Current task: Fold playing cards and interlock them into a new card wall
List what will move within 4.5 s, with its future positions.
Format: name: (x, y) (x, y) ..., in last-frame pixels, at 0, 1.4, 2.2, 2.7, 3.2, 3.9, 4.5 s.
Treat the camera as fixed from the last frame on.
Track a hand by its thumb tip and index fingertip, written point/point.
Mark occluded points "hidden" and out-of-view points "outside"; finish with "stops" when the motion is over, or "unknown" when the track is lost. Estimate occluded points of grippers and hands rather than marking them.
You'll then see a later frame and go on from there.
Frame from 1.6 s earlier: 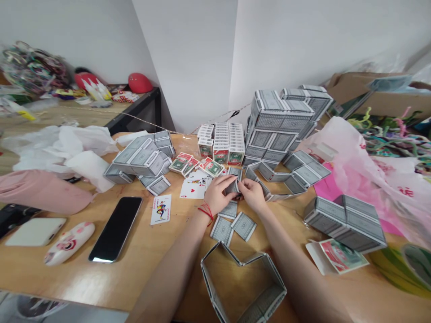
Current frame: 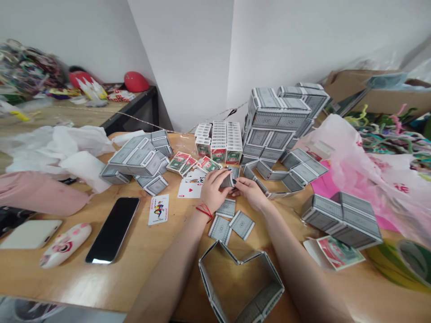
left hand: (230, 187)/(231, 173) (228, 190)/(236, 175) (228, 183)/(226, 182) (220, 179)/(222, 181) (227, 181)/(223, 187) (224, 177)/(226, 186) (224, 175)/(226, 185)
right hand: (234, 183)/(232, 186) (230, 186)/(230, 188) (227, 191)/(230, 189) (229, 186)/(231, 185) (230, 182)/(230, 184) stops

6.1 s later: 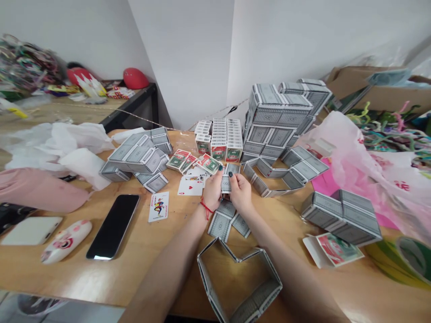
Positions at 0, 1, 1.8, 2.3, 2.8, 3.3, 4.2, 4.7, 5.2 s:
left hand: (222, 169)/(225, 181) (226, 172)/(227, 185) (227, 173)/(228, 184) (229, 173)/(228, 185) (229, 173)/(229, 186) (222, 173)/(221, 176) (226, 177)/(227, 178) (224, 178)/(224, 179) (221, 177)/(222, 174)

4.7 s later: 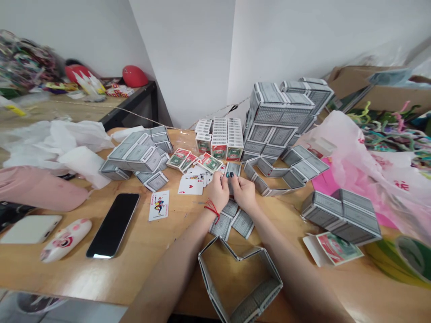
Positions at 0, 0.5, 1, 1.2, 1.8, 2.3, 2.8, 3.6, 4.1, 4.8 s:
folded grey-backed playing card: (230, 185) (229, 183) (229, 183) (229, 184) (228, 184) (228, 184) (228, 184) (234, 185) (234, 182) (218, 175)
red ace playing card: (191, 188) (191, 188) (191, 188) (189, 187) (193, 185) (195, 181) (196, 178) (231, 178) stops
left hand: (225, 177)/(225, 178) (222, 176)/(223, 173) (216, 176)/(205, 161) (217, 177)/(207, 163) (213, 181)/(202, 167) (213, 180)/(212, 168) (207, 180)/(213, 166) (230, 189)/(238, 183) (232, 182)/(229, 170) (210, 173)/(213, 167)
right hand: (233, 176)/(237, 190) (234, 174)/(233, 186) (235, 175)/(240, 187) (234, 176)/(239, 188) (233, 176)/(239, 188) (233, 176)/(239, 189) (233, 177)/(239, 188) (237, 174)/(233, 178) (238, 173)/(235, 177) (235, 176)/(235, 172)

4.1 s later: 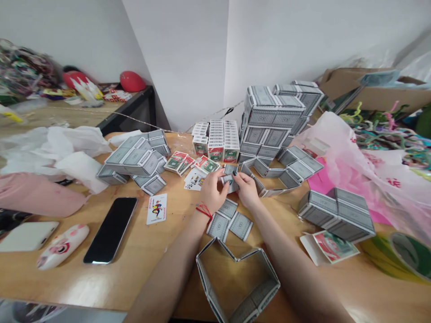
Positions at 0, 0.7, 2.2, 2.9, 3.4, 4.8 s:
folded grey-backed playing card: (230, 184) (215, 177) (207, 177) (209, 176) (208, 177) (206, 183)
left hand: (228, 184)/(225, 171) (207, 175)/(209, 170) (211, 175)/(211, 172) (215, 176)/(211, 170) (215, 175)/(210, 170) (213, 176)/(212, 173)
right hand: (235, 174)/(232, 179) (232, 178)/(232, 173) (235, 176)/(236, 173) (233, 177)/(238, 172) (231, 177)/(235, 174) (229, 182)/(234, 181)

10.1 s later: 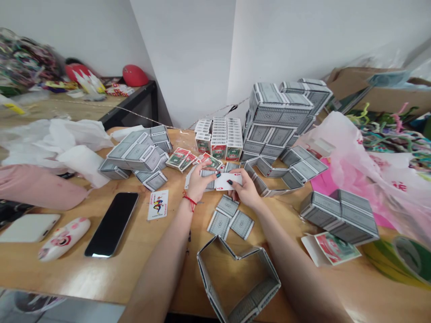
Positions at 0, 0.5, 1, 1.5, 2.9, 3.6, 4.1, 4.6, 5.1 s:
folded grey-backed playing card: (209, 179) (211, 179) (212, 176) (215, 179) (216, 179) (217, 179) (221, 180) stops
left hand: (218, 176)/(212, 164) (220, 178)/(216, 167) (223, 182)/(217, 169) (226, 188)/(220, 170) (223, 188)/(220, 171) (225, 188)/(220, 171) (231, 190)/(226, 173) stops

